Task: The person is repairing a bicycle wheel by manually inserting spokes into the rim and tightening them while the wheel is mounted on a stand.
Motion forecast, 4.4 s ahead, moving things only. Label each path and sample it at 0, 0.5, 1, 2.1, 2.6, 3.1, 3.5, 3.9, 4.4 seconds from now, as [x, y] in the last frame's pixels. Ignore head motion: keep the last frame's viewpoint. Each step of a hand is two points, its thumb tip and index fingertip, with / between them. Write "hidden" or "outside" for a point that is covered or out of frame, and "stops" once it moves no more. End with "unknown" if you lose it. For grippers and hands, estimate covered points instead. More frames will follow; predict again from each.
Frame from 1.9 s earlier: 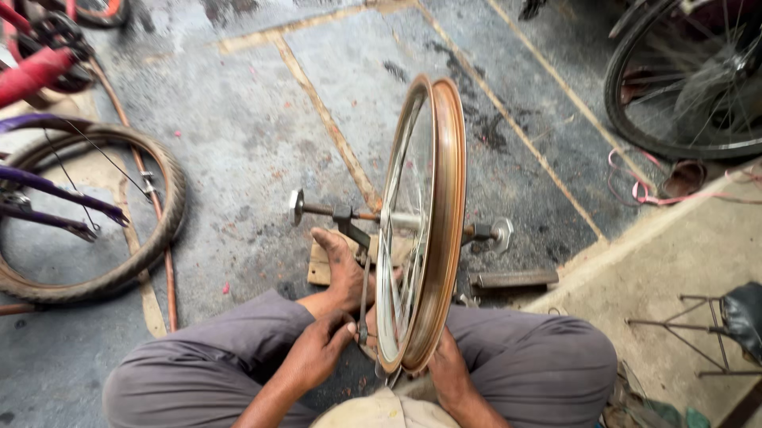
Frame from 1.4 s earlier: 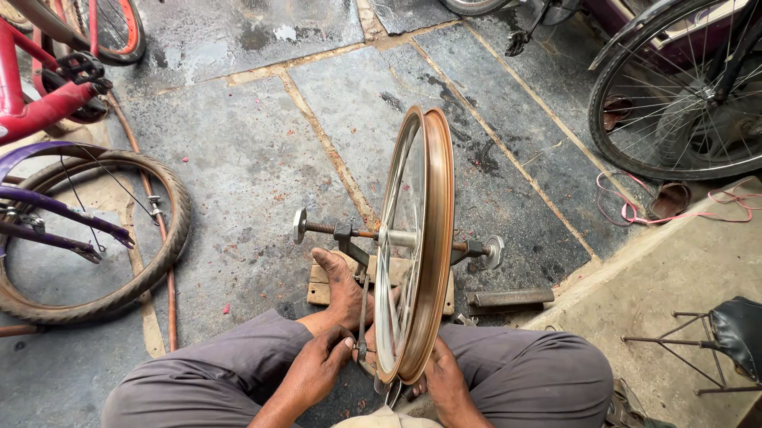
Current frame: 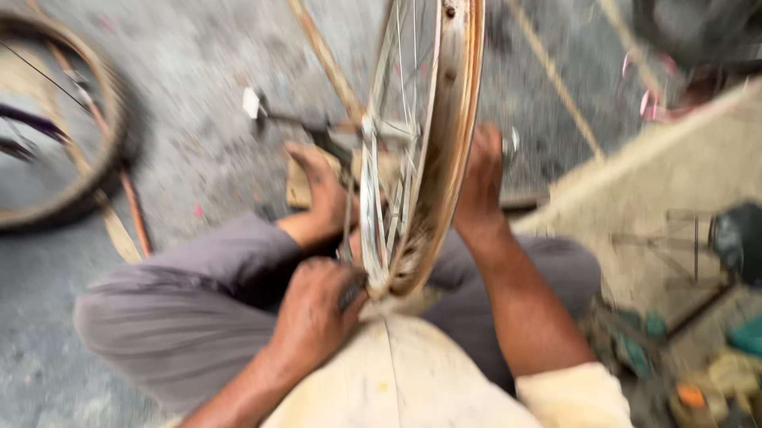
rusty spoked bicycle wheel: [419, 133] [437, 177] [446, 208] [450, 226] [451, 232] [451, 232] [452, 232] [449, 232] [446, 226]
left hand: [364, 300]/[362, 281] [394, 307]/[378, 278] [387, 316]/[375, 289] [383, 311]/[380, 292] [383, 314]/[382, 294] [384, 315]/[384, 295] [384, 317]/[385, 296] [386, 316]/[385, 298] [392, 322]/[387, 301]
right hand: [439, 150]/[441, 148] [429, 138]/[438, 135] [429, 227]/[430, 224] [391, 262]/[387, 252] [394, 273]/[396, 257] [398, 280]/[394, 262] [389, 282]/[387, 269] [381, 277]/[389, 268] [390, 287]/[383, 275]

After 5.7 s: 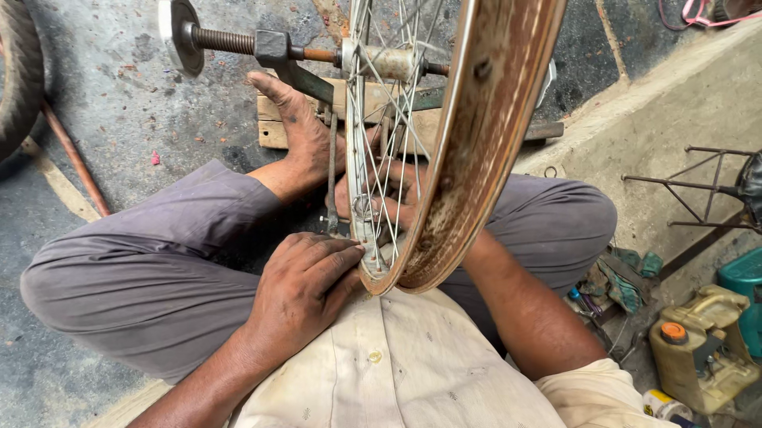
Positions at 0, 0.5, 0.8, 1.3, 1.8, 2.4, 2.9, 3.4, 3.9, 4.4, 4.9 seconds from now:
small round metal spoke wrench: hidden hidden hidden [359, 207] [351, 187] [331, 158] [357, 197] [355, 206] stops
left hand: [364, 276]/[360, 250] [370, 283]/[362, 259] [332, 226]/[335, 214] [362, 219]/[361, 202] [350, 192]/[341, 172] [329, 156]/[333, 142] [351, 198]/[351, 193] [353, 216]/[360, 199] [364, 207]/[344, 194] [353, 210]/[347, 199] [345, 204]/[348, 187]
right hand: [370, 205]/[373, 183] [361, 203]/[367, 186] [359, 207]/[363, 183] [399, 195]/[395, 187] [402, 214]/[401, 200] [375, 283]/[381, 254] [374, 278]/[380, 249] stops

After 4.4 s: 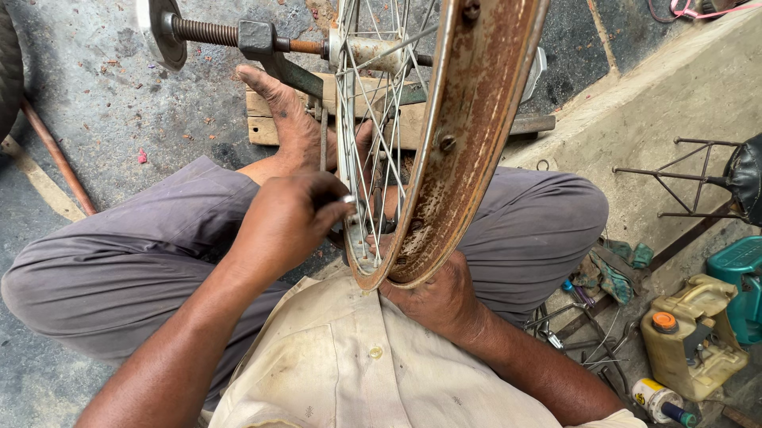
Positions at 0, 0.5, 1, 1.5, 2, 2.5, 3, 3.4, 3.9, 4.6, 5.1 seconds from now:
small round metal spoke wrench: [350, 202] [349, 204] [355, 206] [355, 207] [349, 201] [353, 201] [354, 240] [301, 189] [291, 193] [305, 195] [339, 200]
left hand: [348, 210]/[342, 198] [341, 203]/[343, 186] [355, 217]/[358, 196] [357, 222]/[355, 209] [360, 213]/[347, 195] [363, 211]/[346, 195] [361, 251]/[352, 245] [294, 191]/[308, 166] [295, 205]/[295, 173] [312, 211]/[307, 183] [339, 213]/[340, 185]
right hand: [370, 282]/[377, 247] [372, 279]/[379, 243] [371, 279]/[380, 245] [371, 286]/[384, 253] [367, 282]/[381, 250] [373, 280]/[386, 247] [366, 266]/[368, 240] [395, 297]/[394, 272] [381, 287]/[394, 262] [373, 281]/[385, 246] [371, 285]/[380, 246]

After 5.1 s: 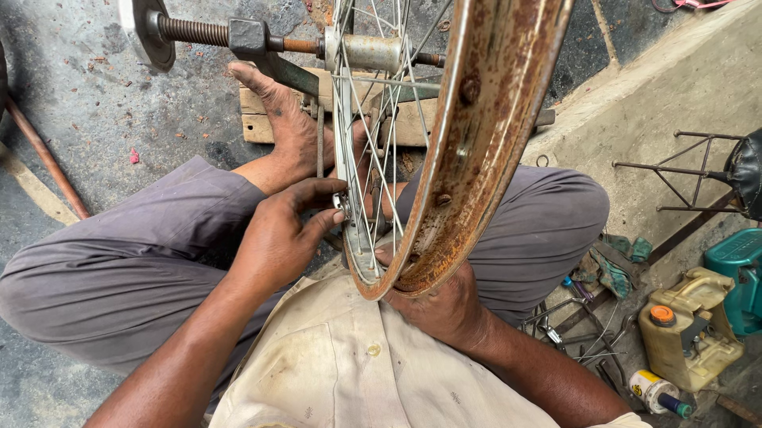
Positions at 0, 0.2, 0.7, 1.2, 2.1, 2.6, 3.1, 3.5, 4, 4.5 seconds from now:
rusty spoked bicycle wheel: [442, 136] [446, 137] [444, 136] [442, 136] [444, 136] [454, 137] [460, 139] [454, 145] [458, 143] [463, 139]
small round metal spoke wrench: [339, 202] [337, 196] [348, 192] [347, 192] [350, 190] [354, 223] [353, 224] [349, 220] [353, 201] [330, 187]
left hand: [339, 216]/[340, 187] [336, 208]/[337, 181] [346, 201]/[344, 184] [348, 201]/[351, 180] [357, 188]/[345, 173] [347, 226]/[376, 198] [344, 234]/[374, 206] [349, 237]/[359, 215] [363, 211]/[353, 185] [334, 196]/[327, 167]
right hand: [372, 290]/[381, 250] [376, 290]/[385, 254] [375, 292]/[383, 253] [375, 292]/[386, 255] [375, 289]/[386, 256] [389, 302]/[396, 276] [387, 307]/[393, 284] [387, 311]/[395, 283] [383, 302]/[389, 263] [377, 299]/[390, 252]

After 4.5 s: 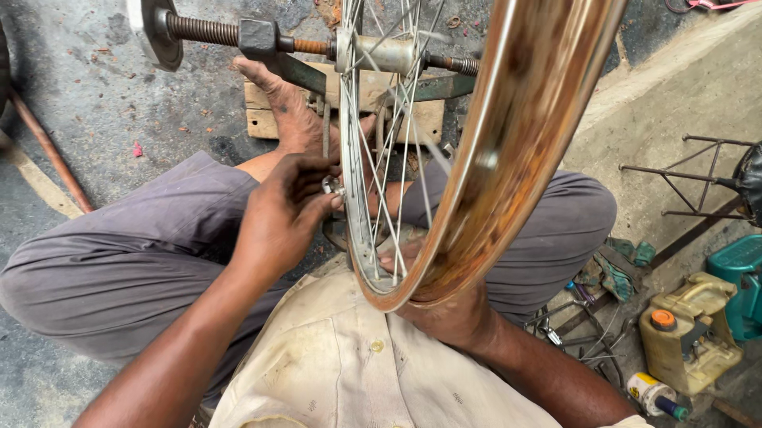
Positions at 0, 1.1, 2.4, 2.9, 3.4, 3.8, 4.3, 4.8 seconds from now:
small round metal spoke wrench: [332, 187] [353, 197] [356, 199] [361, 197] [361, 196] [359, 192] [356, 196] [308, 166]
left hand: [336, 196]/[330, 166] [352, 214]/[347, 190] [348, 197]/[353, 186] [358, 210]/[356, 185] [363, 213]/[359, 184] [356, 204]/[364, 183] [354, 210]/[353, 184] [318, 172]/[313, 151]
right hand: [380, 301]/[393, 254] [387, 309]/[395, 272] [375, 289]/[382, 254] [380, 287]/[386, 251] [378, 286]/[383, 249] [377, 284]/[383, 248] [392, 318]/[404, 289] [383, 286]/[391, 258]

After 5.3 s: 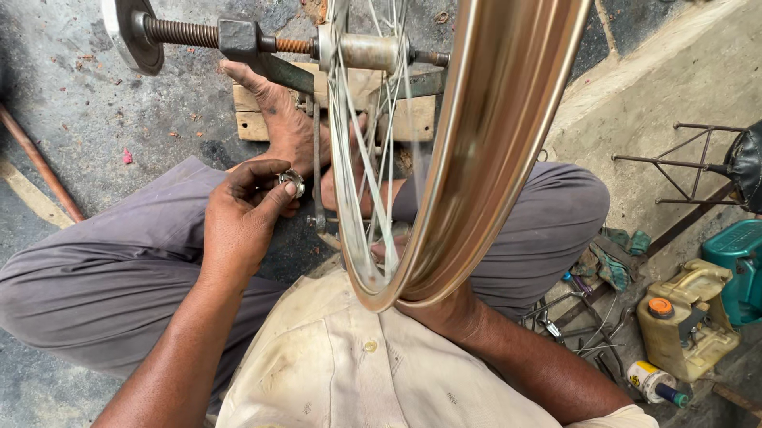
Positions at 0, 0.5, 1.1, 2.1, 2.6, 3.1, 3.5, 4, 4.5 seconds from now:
small round metal spoke wrench: [290, 184] [293, 184] [296, 184] [338, 195] [347, 204] [348, 199] [345, 206] [332, 187] [340, 192]
left hand: [292, 186]/[288, 168] [293, 187]/[291, 166] [293, 187]/[292, 166] [334, 203]/[335, 186] [343, 209]/[339, 192] [360, 212]/[342, 189] [349, 224]/[339, 207] [324, 190]/[327, 175] [333, 190]/[340, 175]
right hand: [370, 291]/[377, 249] [371, 292]/[377, 250] [389, 323]/[403, 268] [372, 282]/[373, 247] [372, 286]/[373, 249] [374, 288]/[374, 250] [372, 284]/[377, 250] [380, 301]/[388, 274] [376, 304]/[386, 277]

